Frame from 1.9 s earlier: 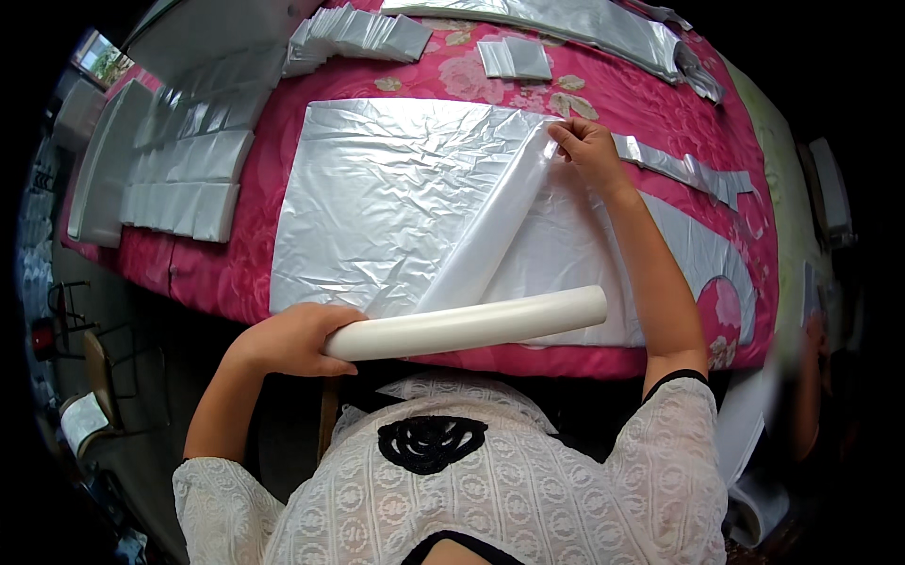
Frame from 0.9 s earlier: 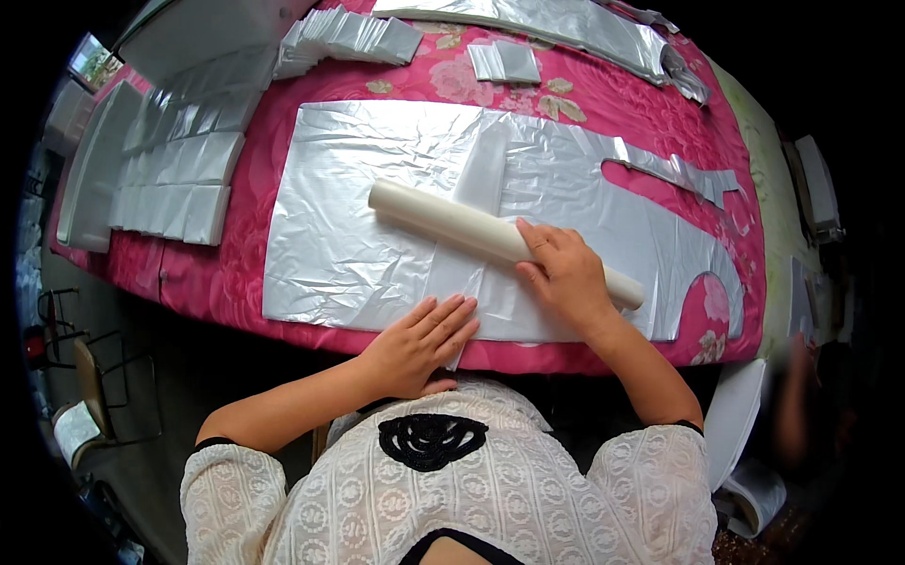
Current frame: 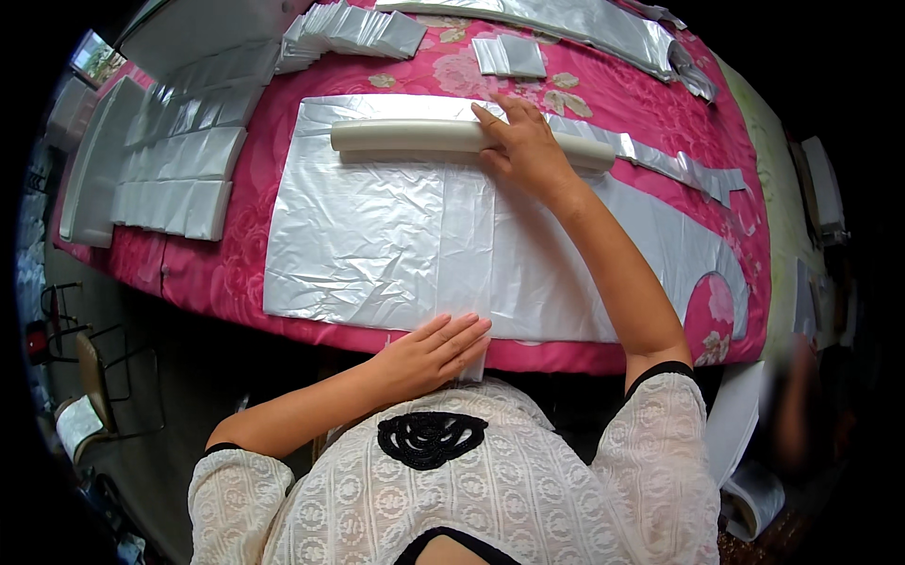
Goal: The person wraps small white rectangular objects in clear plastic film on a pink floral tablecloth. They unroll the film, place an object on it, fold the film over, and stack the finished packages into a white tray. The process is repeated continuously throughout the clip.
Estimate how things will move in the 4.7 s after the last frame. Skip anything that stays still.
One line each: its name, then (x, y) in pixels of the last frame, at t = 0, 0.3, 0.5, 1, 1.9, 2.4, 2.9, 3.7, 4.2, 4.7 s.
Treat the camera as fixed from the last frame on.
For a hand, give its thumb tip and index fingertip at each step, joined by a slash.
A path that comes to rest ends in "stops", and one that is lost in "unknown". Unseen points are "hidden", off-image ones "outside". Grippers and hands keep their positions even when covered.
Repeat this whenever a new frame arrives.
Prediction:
folded translucent plastic bag: (465, 247) (467, 266) (466, 269) (469, 221) (472, 230) (469, 284) (463, 246) (473, 248) (417, 282) (420, 223)
left hand: (447, 366)/(483, 339) (435, 370)/(466, 348) (435, 348)/(464, 312) (453, 277)/(446, 220) (447, 280)/(454, 261) (439, 331)/(464, 295) (443, 265)/(414, 213) (499, 298)/(465, 211) (369, 362)/(378, 359) (371, 299)/(367, 261)
right hand: (490, 153)/(475, 115) (493, 306)/(458, 285) (489, 308)/(470, 285) (488, 251)/(494, 264) (507, 249)/(479, 223) (497, 309)/(482, 298) (477, 248)/(496, 271) (504, 271)/(516, 261) (375, 308)/(380, 246) (443, 210)/(443, 205)

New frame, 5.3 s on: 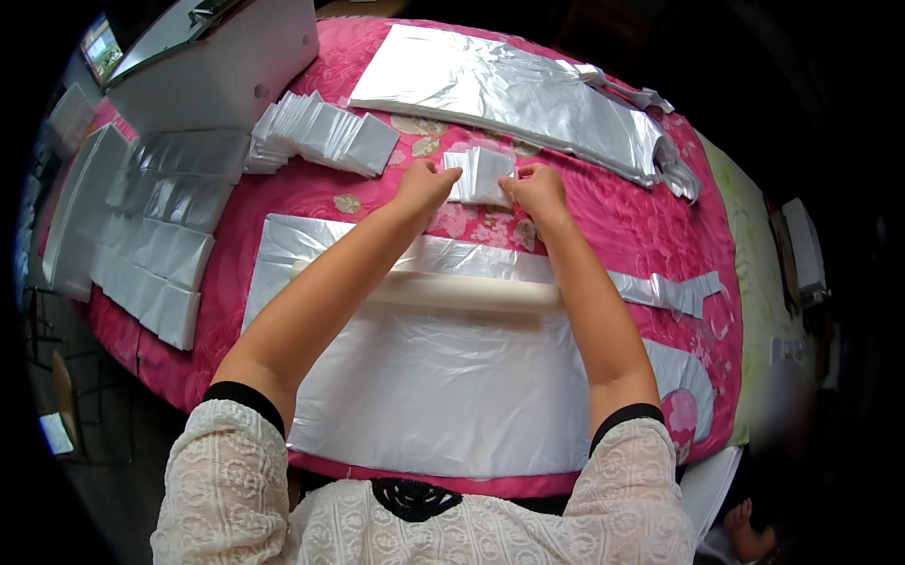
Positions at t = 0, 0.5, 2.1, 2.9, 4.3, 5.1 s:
small stack of folded plastic bags: (478, 177) (492, 168) (429, 379) (91, 242) (107, 215) hidden
left hand: (459, 171)/(440, 172) (476, 182)/(480, 173) (406, 382)/(405, 364) (90, 250)/(93, 251) (121, 213)/(118, 210) (352, 148)/(342, 122)
right hand: (498, 182)/(518, 177) (488, 188)/(500, 151) (446, 379)/(442, 355) (394, 389)/(383, 347) (366, 399)/(352, 355) (384, 162)/(388, 119)

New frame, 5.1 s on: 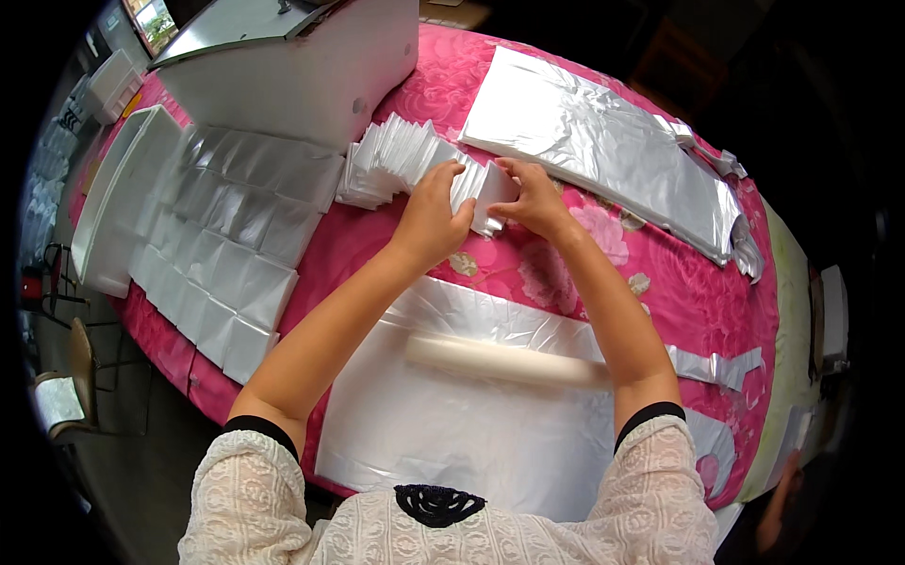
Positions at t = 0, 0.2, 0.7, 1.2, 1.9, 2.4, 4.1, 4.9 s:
thick stack of folded plastic bags: (482, 195) (484, 197) (482, 195) (482, 192) (487, 213) (457, 422) (471, 418) (472, 418)
left hand: (469, 199)/(459, 166) (467, 205)/(458, 173) (462, 207)/(456, 177) (465, 210)/(460, 176) (481, 252)/(435, 175) (460, 438)/(427, 370) (460, 424)/(454, 393) (459, 423)/(455, 390)
right hand: (491, 211)/(498, 163) (493, 212)/(500, 167) (494, 210)/(497, 179) (490, 207)/(490, 168) (491, 236)/(488, 215) (459, 434)/(469, 388) unknown

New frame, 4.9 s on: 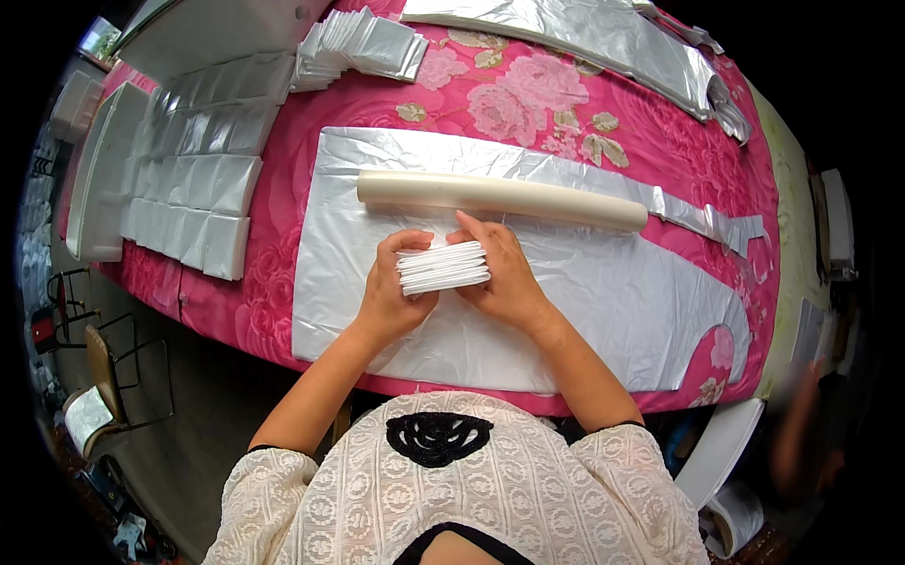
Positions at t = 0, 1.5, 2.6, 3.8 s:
thick stack of folded plastic bags: (443, 268) (167, 242) (136, 218) hidden
left hand: (433, 280)/(418, 236) (164, 266)/(165, 259) (123, 224)/(129, 224) (278, 267)/(264, 232)
right hand: (456, 283)/(459, 216) (383, 304)/(368, 273) (377, 308)/(364, 292) (525, 222)/(518, 172)

